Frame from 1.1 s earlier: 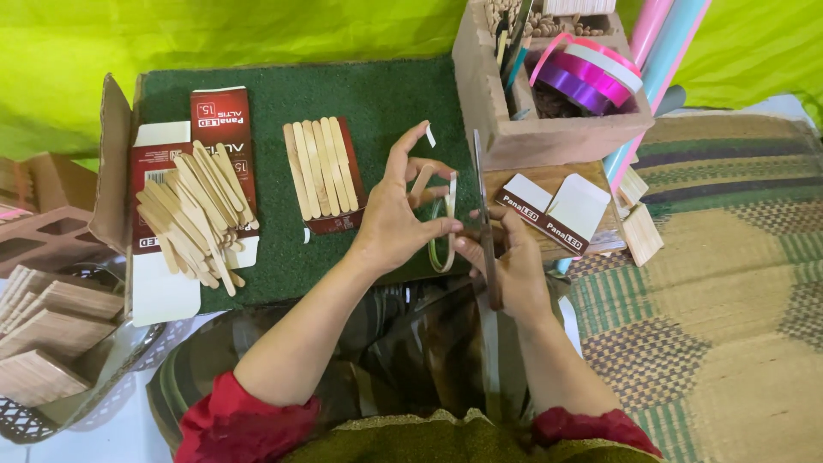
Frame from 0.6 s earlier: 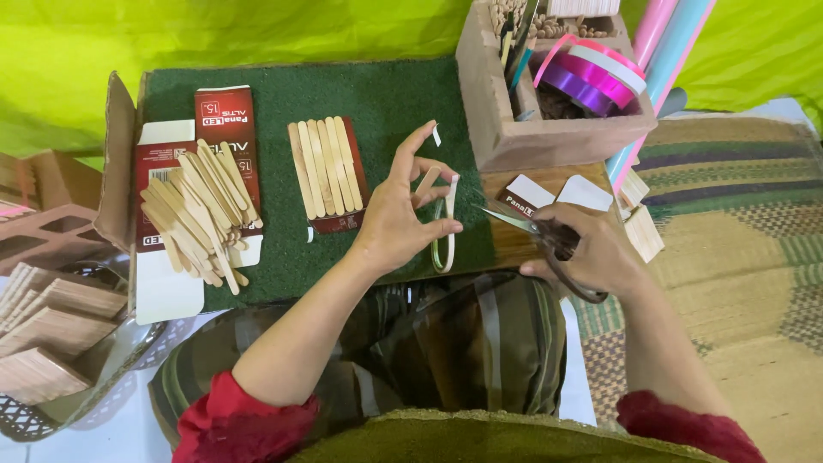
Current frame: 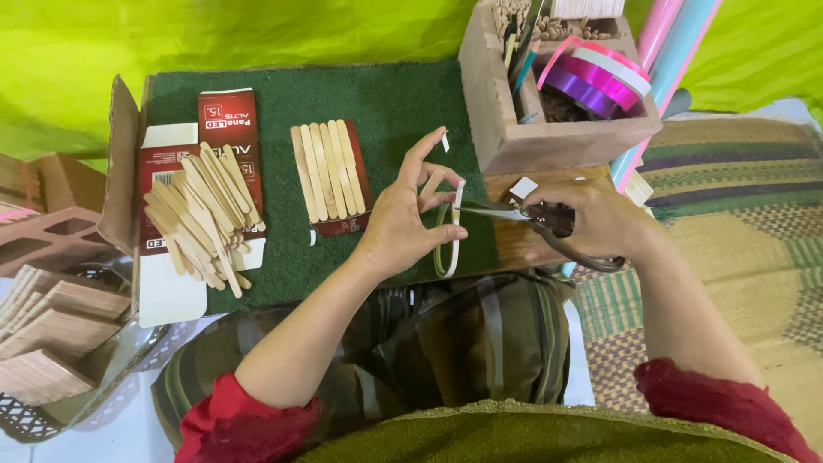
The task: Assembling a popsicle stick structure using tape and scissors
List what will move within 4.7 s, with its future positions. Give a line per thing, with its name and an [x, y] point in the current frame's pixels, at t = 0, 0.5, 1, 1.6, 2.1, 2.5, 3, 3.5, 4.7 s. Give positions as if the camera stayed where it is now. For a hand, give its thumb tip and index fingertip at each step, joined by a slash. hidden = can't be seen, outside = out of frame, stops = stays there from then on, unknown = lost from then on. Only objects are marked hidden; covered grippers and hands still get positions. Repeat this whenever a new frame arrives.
metal scissors with dark handles: [521, 216] [518, 217] [517, 218] [486, 270] [482, 272] [491, 288] [489, 303] [486, 308] [484, 249]
thin roll of white tape: [447, 239] [447, 240] [446, 240] [445, 239] [456, 234] [464, 243] [468, 250] [463, 257] [448, 235]
small white tape piece: [445, 140] [446, 143] [445, 145] [437, 147] [422, 150] [413, 139] [411, 138] [417, 141] [426, 112]
small white tape piece: hidden [459, 195] [458, 194] [450, 183] [438, 178] [443, 174] [452, 161] [455, 164] [445, 132]
left hand: [466, 235]/[440, 131] [463, 236]/[441, 134] [462, 239]/[442, 135] [462, 233]/[432, 137] [470, 234]/[416, 139] [462, 226]/[404, 128] [459, 233]/[405, 131] [460, 235]/[404, 130] [471, 226]/[420, 105]
right hand: [529, 266]/[526, 213] [524, 262]/[519, 214] [524, 258]/[521, 218] [458, 286]/[488, 255] [447, 273]/[479, 258] [453, 287]/[485, 270] [461, 308]/[488, 285] [461, 311]/[481, 288] [445, 261]/[475, 237]

